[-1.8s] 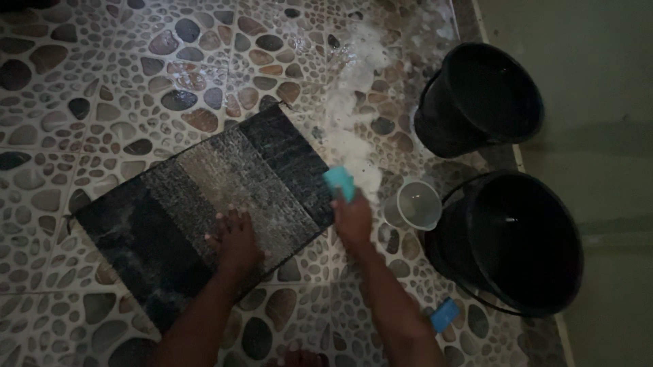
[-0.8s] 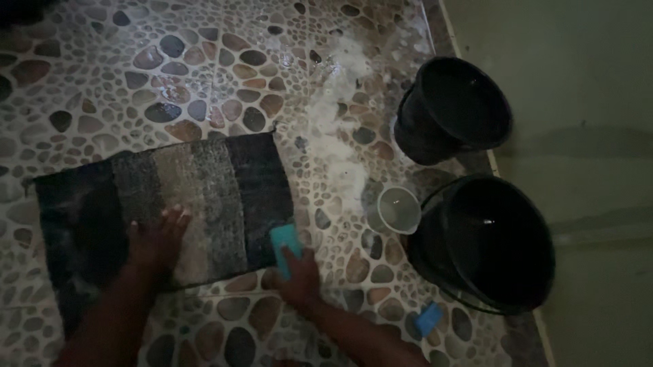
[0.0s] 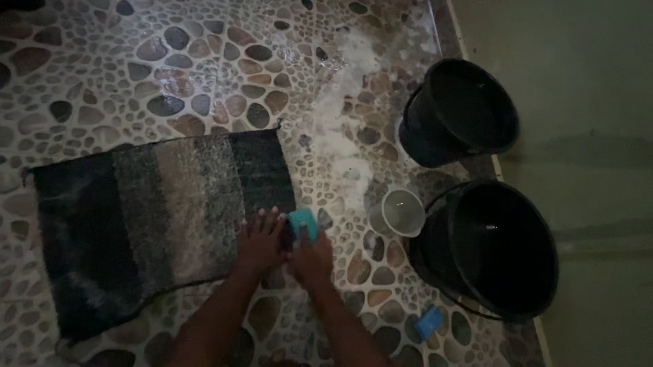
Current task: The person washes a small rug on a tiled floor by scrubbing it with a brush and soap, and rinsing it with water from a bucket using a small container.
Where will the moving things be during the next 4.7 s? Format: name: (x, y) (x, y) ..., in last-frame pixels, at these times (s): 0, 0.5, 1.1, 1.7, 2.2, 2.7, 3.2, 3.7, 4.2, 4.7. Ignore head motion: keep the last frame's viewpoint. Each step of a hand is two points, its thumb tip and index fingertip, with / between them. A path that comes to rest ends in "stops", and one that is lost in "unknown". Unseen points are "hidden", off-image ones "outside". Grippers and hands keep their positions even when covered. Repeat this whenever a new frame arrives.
turquoise scrub brush: (303, 225) (318, 222) (299, 212) (327, 206) (304, 203) (321, 197) (297, 210) (306, 226) (312, 184) (314, 181)
left hand: (292, 254)/(281, 213) (284, 242)/(272, 200) (283, 242)/(271, 198) (282, 244)/(270, 199) (283, 243)/(272, 198) (281, 243)/(270, 198) (253, 195)/(242, 175) (242, 202)/(219, 179) (273, 230)/(262, 186) (274, 229)/(264, 186)
right hand: (291, 247)/(300, 224) (310, 234)/(320, 218) (297, 226)/(302, 208) (321, 211)/(325, 219) (307, 221)/(312, 202) (307, 215)/(311, 199) (294, 231)/(295, 211) (301, 246)/(303, 225) (300, 204)/(303, 188) (310, 197)/(316, 179)

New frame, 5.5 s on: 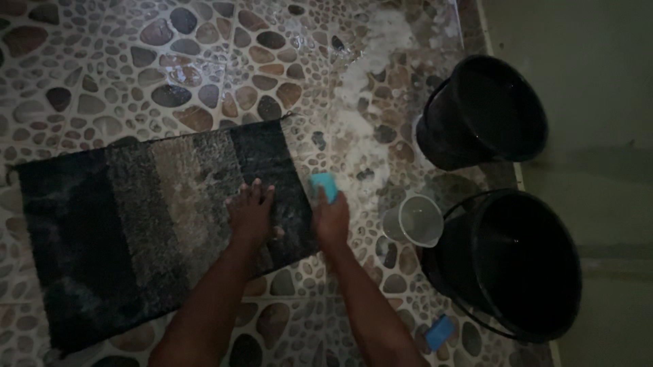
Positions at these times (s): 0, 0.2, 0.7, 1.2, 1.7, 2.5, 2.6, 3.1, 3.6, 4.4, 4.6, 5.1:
turquoise scrub brush: (323, 188) (315, 193) (303, 182) (330, 174) (306, 172) (293, 205) (293, 208) (291, 169) (298, 167) (292, 161) (316, 159) (315, 147)
left hand: (281, 235)/(272, 187) (279, 236)/(270, 187) (281, 236)/(272, 188) (281, 235)/(271, 187) (280, 235)/(270, 187) (282, 252)/(258, 199) (280, 242)/(256, 193) (263, 223)/(246, 172) stops
right hand: (317, 204)/(327, 186) (305, 213)/(308, 199) (295, 199)/(304, 183) (320, 190)/(331, 174) (294, 188)/(301, 169) (285, 225)/(292, 203) (284, 228)/(293, 208) (279, 189)/(286, 169) (289, 186)/(294, 168) (283, 180)/(290, 161) (302, 172)/(312, 157) (304, 166)/(318, 147)

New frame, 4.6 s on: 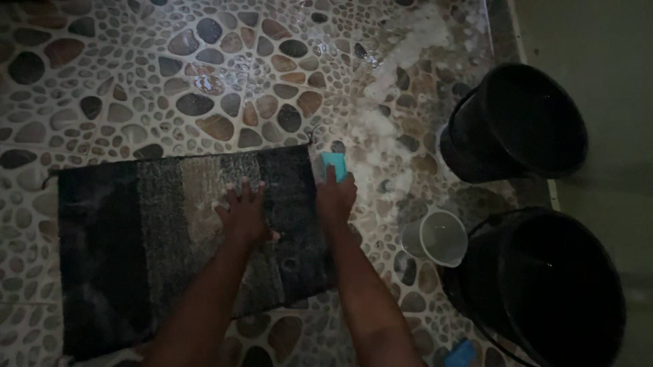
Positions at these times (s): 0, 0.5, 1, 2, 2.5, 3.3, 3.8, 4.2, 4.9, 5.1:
turquoise scrub brush: (334, 168) (333, 156) (302, 154) (320, 146) (321, 158) (314, 189) (332, 200) (322, 217) (328, 234) (313, 235)
left hand: (276, 236)/(261, 182) (277, 235)/(261, 183) (278, 239)/(261, 183) (278, 238)/(261, 183) (280, 237)/(261, 183) (278, 237)/(260, 183) (276, 239)/(259, 185) (274, 243)/(268, 211) (269, 300)/(267, 259) (267, 302)/(267, 253)
right hand: (319, 182)/(330, 166) (321, 176)/(335, 157) (299, 172)/(308, 152) (308, 164)/(316, 143) (311, 179)/(319, 158) (303, 213)/(311, 192) (319, 221)/(326, 200) (311, 240)/(320, 218) (320, 257)/(332, 232) (307, 263)/(312, 239)

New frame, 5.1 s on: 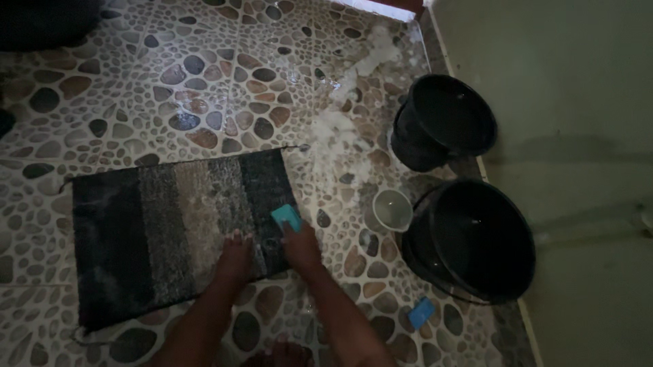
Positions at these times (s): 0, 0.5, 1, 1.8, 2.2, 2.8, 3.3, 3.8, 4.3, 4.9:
turquoise scrub brush: (287, 218) (302, 216) (306, 218) (306, 238) (294, 243) (305, 233) (304, 211) (307, 195) (284, 189) (287, 174)
left hand: (252, 276)/(250, 236) (244, 265)/(248, 239) (245, 260)/(248, 235) (244, 259)/(249, 238) (242, 269)/(246, 237) (245, 266)/(246, 240) (245, 270)/(247, 237) (244, 261)/(246, 238) stops
right hand: (283, 241)/(286, 221) (294, 236)/(300, 219) (298, 236)/(303, 229) (300, 258)/(302, 243) (293, 263)/(299, 245) (300, 256)/(303, 237) (299, 229)/(302, 213) (299, 212)/(307, 197) (285, 208)/(290, 191) (285, 191)/(287, 176)

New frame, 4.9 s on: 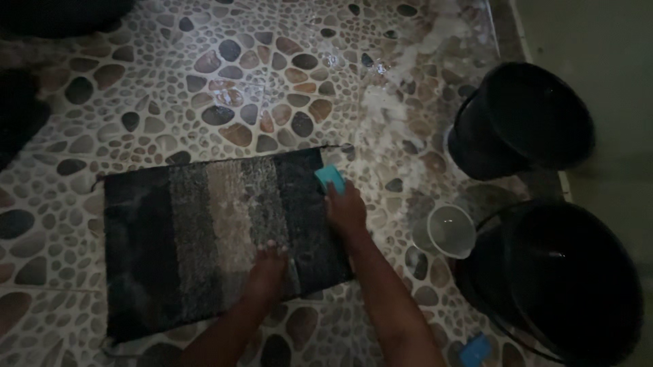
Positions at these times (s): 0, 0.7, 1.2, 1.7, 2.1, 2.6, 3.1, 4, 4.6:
striped black and grey rug: (222, 236) (222, 236) (222, 236) (222, 236) (220, 236) (227, 230) (247, 252) (259, 260) (259, 260)
turquoise scrub brush: (331, 180) (333, 149) (324, 173) (332, 216) (332, 220) (337, 240) (360, 230) (236, 185) (257, 183)
left hand: (277, 275)/(283, 248) (283, 281)/(279, 249) (282, 284)/(283, 254) (272, 245)/(240, 227) (260, 235)/(218, 214) (264, 242)/(228, 211) (288, 261)/(264, 232) (206, 246)/(206, 198) (206, 245)/(210, 197)
right hand: (327, 200)/(330, 183) (325, 167)/(331, 152) (319, 194)/(325, 176) (327, 239)/(332, 220) (326, 240)/(332, 221) (327, 260)/(336, 241) (354, 246)/(361, 229) (237, 207)/(245, 184) (254, 209)/(256, 188)

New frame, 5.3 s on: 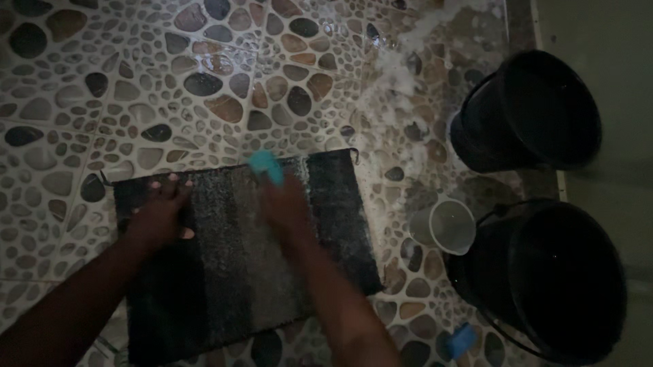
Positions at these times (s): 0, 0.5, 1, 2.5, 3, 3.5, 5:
turquoise scrub brush: (266, 168) (225, 179) (303, 157) (290, 169) (343, 160) (235, 211) (252, 227)
right hand: (268, 187)/(278, 185) (231, 200)/(238, 179) (286, 180)/(303, 164) (280, 187)/(286, 189) (330, 176)/(338, 159) (235, 219)/(250, 215) (251, 251)/(252, 228)

